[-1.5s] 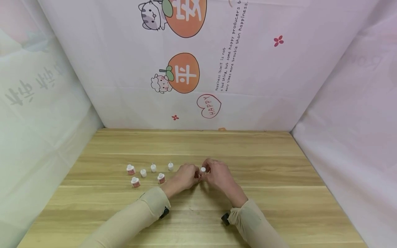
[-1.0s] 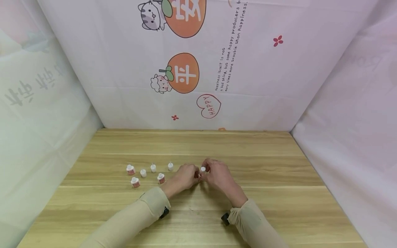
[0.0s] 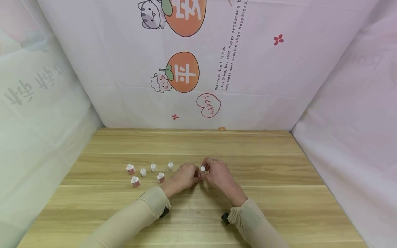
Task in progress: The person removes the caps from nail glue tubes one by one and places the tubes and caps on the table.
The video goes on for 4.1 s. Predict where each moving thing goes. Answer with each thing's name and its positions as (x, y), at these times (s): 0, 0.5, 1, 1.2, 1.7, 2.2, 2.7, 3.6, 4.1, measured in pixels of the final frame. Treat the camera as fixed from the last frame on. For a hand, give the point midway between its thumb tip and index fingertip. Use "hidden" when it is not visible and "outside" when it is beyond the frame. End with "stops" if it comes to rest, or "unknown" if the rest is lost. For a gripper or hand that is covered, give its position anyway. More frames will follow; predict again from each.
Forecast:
white nail glue cap with brush: (203, 169) (203, 169) (203, 169) (203, 169) (204, 167) (206, 164) (212, 160) (210, 160) (208, 161)
left hand: (203, 178) (203, 179) (203, 178) (203, 179) (204, 178) (203, 179) (202, 179) (197, 182) (195, 185)
right hand: (205, 171) (206, 171) (206, 171) (206, 171) (206, 169) (208, 165) (213, 159) stops

